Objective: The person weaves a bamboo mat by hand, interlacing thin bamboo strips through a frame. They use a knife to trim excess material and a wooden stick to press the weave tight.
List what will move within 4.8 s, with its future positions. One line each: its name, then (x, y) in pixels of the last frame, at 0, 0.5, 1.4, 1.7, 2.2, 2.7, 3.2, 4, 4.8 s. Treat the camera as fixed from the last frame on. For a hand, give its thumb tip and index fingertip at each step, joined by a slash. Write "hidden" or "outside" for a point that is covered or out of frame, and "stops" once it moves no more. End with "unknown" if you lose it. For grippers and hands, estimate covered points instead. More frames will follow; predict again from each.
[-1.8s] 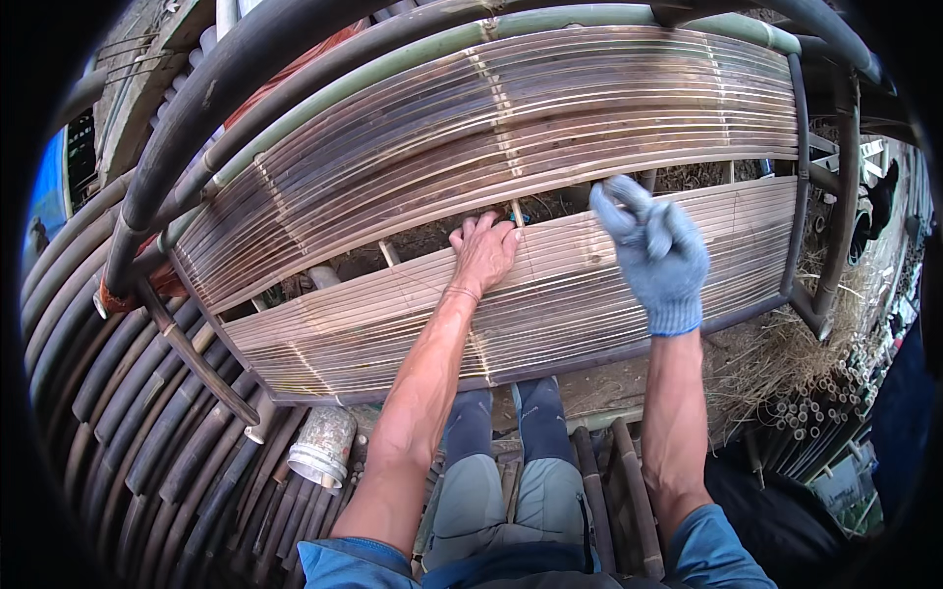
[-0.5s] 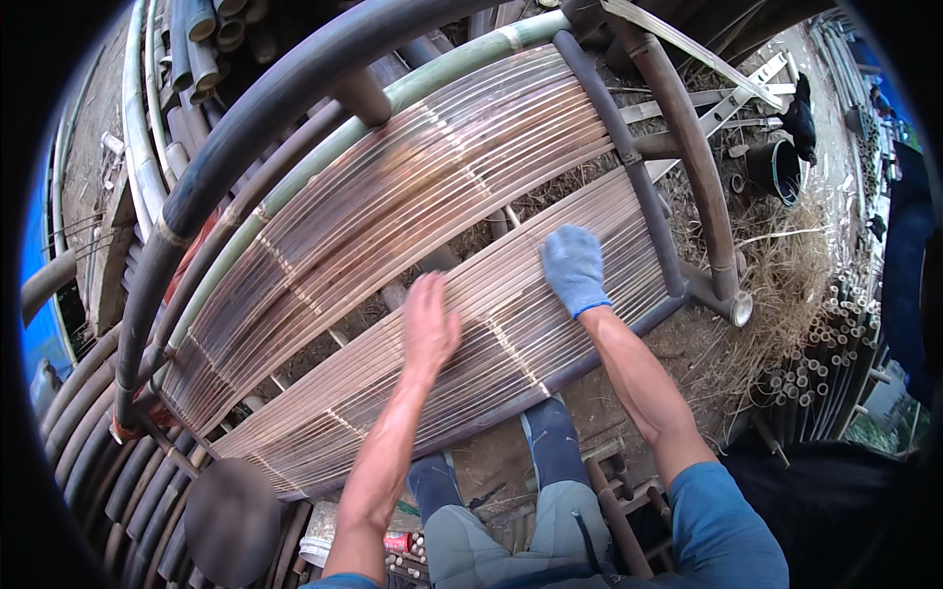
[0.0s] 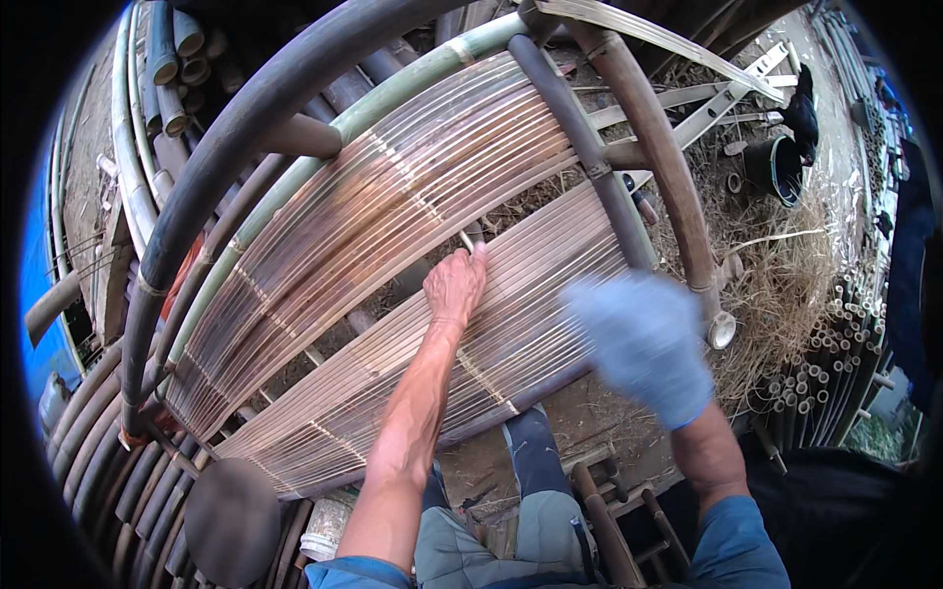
thin reddish binding wire: hidden (472, 253) (496, 279) (496, 284) (496, 280) (506, 287) (524, 290) (569, 283) (495, 284)
left hand: (482, 249)/(466, 267) (461, 250)/(460, 249) (463, 250)/(463, 258) (472, 268)/(470, 276) (494, 286)/(473, 252) (494, 286)/(475, 254) (490, 290)/(473, 259) (497, 279)/(483, 247) (419, 273)/(422, 272)
right hand: (584, 309)/(577, 299) (483, 240)/(485, 241) (756, 396)/(760, 392) (742, 386)/(755, 363) (499, 293)/(506, 289) (560, 279)/(570, 285) (667, 365)/(671, 368) (562, 323)/(558, 316) (600, 287)/(608, 290)

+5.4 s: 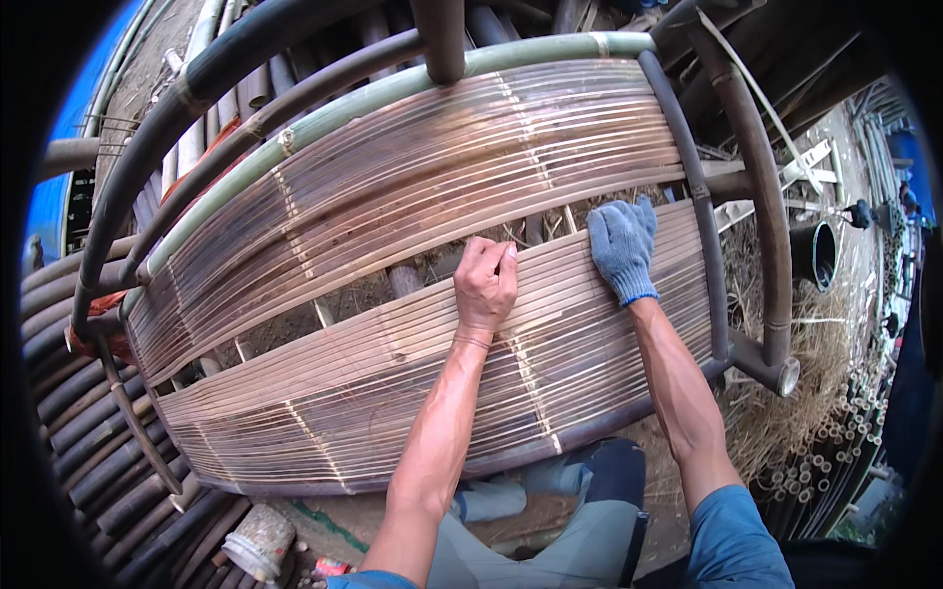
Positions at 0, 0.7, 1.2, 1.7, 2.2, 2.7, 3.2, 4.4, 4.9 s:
thin reddish binding wire: (548, 250) (587, 222) (582, 218) (586, 230) (590, 229) (564, 242) (584, 235) (596, 233) (595, 237)
left hand: (509, 246)/(510, 244) (565, 229)/(561, 214) (584, 222)/(580, 214) (591, 228)/(585, 225) (579, 219)/(575, 215) (561, 222)/(559, 217) (589, 233)/(588, 223) (584, 226)/(589, 215) (593, 237)/(593, 231)
right hand: (592, 214)/(596, 219) (623, 211)/(606, 211) (604, 220)/(592, 213) (596, 238)/(593, 227) (602, 249)/(588, 245) (648, 229)/(650, 193) (611, 242)/(615, 234) (606, 248)/(610, 226) (606, 234)/(606, 227)

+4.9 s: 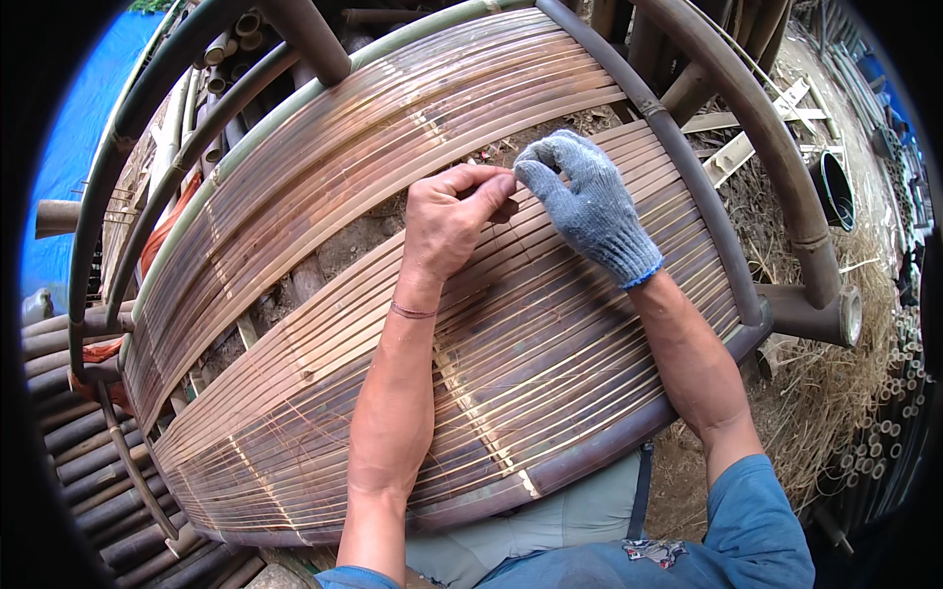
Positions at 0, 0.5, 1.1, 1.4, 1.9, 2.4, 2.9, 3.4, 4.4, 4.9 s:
thin reddish binding wire: (513, 180) (506, 196) (505, 187) (509, 188) (505, 181) (509, 180) (475, 211) (472, 181) (498, 228) (508, 217)
left hand: (508, 178)/(513, 176) (510, 180)/(510, 178) (507, 177)/(508, 172) (504, 173)/(504, 170) (506, 176)/(507, 174) (502, 168)/(503, 166) (481, 177)/(483, 175) (468, 202)/(469, 205) (477, 224)/(482, 233) (510, 221)/(511, 209)
right hand: (522, 168)/(526, 166) (525, 170)/(529, 169) (519, 173)/(516, 160) (528, 167)/(525, 161) (517, 172)/(515, 163) (526, 184)/(522, 176) (528, 192)/(497, 188) (508, 197)/(494, 177) (529, 189)/(535, 188) (525, 213)/(529, 210)

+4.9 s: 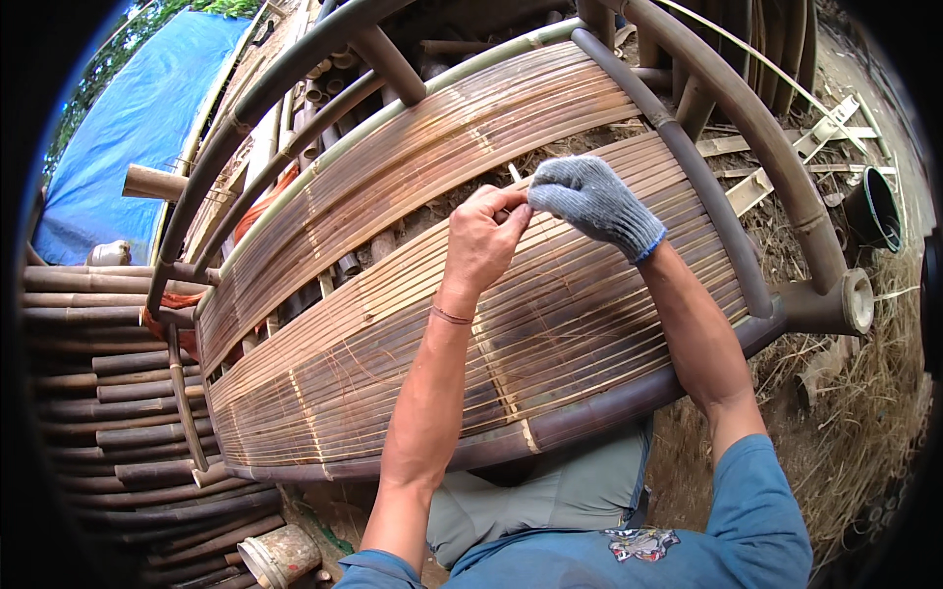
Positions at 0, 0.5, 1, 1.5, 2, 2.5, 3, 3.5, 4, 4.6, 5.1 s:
thin reddish binding wire: (526, 203) (513, 193) (514, 187) (507, 194) (514, 213) (522, 193) (512, 188) (513, 186) (517, 260) (386, 448) (320, 504)
left hand: (528, 207)/(531, 199) (507, 188)/(505, 184) (510, 188)/(509, 184) (496, 199)/(502, 198) (490, 212)/(496, 213) (520, 201)/(518, 195) (508, 185)/(500, 175) (504, 189)/(507, 188) (508, 255)/(508, 263) (377, 445)/(382, 440) (282, 464)/(286, 459)
right hand: (534, 198)/(542, 199) (513, 199)/(512, 191) (521, 198)/(521, 191) (533, 191)/(517, 177) (534, 180)/(539, 176) (529, 186)/(522, 174) (523, 190)/(527, 180) (533, 189)/(528, 175) (555, 167)/(558, 167) (586, 148)/(590, 134) (376, 438)/(373, 436)

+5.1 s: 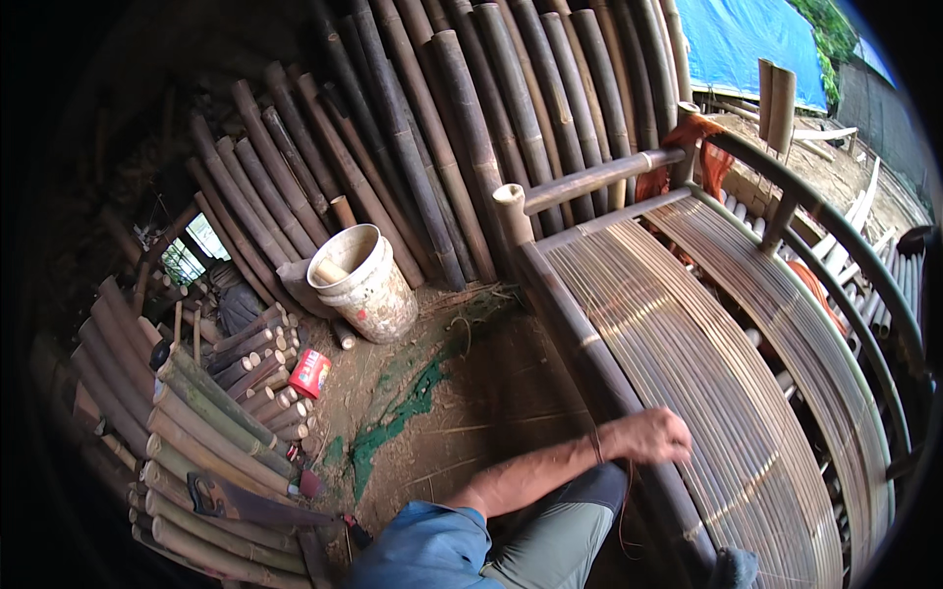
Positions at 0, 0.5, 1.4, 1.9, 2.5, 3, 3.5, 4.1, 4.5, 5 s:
long thin bamboo slat: (781, 350) (781, 350) (781, 350) (781, 350) (781, 350) (781, 350) (783, 431) (774, 432) (774, 437) (755, 500)
left hand: (683, 457)/(680, 452) (610, 307)/(601, 312) (609, 300)/(600, 307) (602, 298)/(595, 305) (577, 304)/(581, 293) (801, 437)/(811, 427) (812, 443)/(818, 437) (823, 496)/(818, 491) (834, 450)/(826, 441) (819, 508)/(813, 501)
right hand: (721, 558)/(722, 554) (715, 529)/(714, 535) (533, 417)/(544, 386) (533, 421)/(542, 403) (711, 585)/(730, 579) outside outside outside outside outside

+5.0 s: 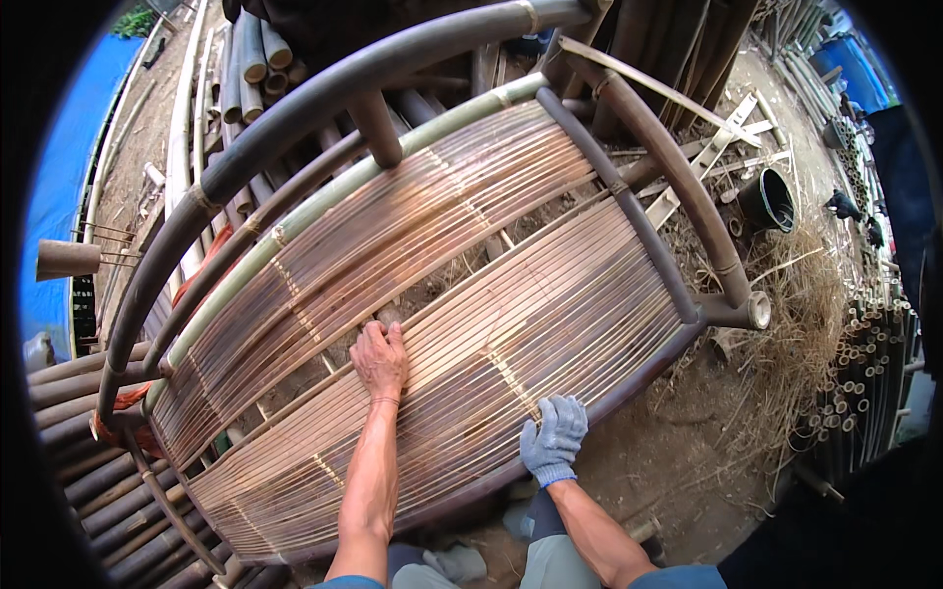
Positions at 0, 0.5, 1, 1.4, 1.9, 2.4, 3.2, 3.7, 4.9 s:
thin reddish binding wire: hidden hidden hidden hidden hidden hidden (542, 296) (548, 300) (533, 315)
long thin bamboo slat: (405, 327) (421, 354) (428, 351) (423, 344) (425, 350) (403, 343) (393, 312) (401, 286) (401, 286)
left hand: (398, 324)/(388, 332) (408, 332)/(397, 339) (411, 335)/(398, 341) (517, 276)/(496, 269) (518, 265)/(501, 278) (512, 304)/(493, 270) (431, 264)/(416, 267) (550, 277)/(546, 281) (501, 275)/(511, 280)
right hand: (534, 423)/(549, 398) (514, 312)/(531, 318) (576, 313)/(575, 314) (582, 210)/(582, 207) (583, 213)/(586, 212) (617, 248)/(612, 254) (781, 214)/(775, 223) (726, 105)/(718, 93) (569, 264)/(562, 243)

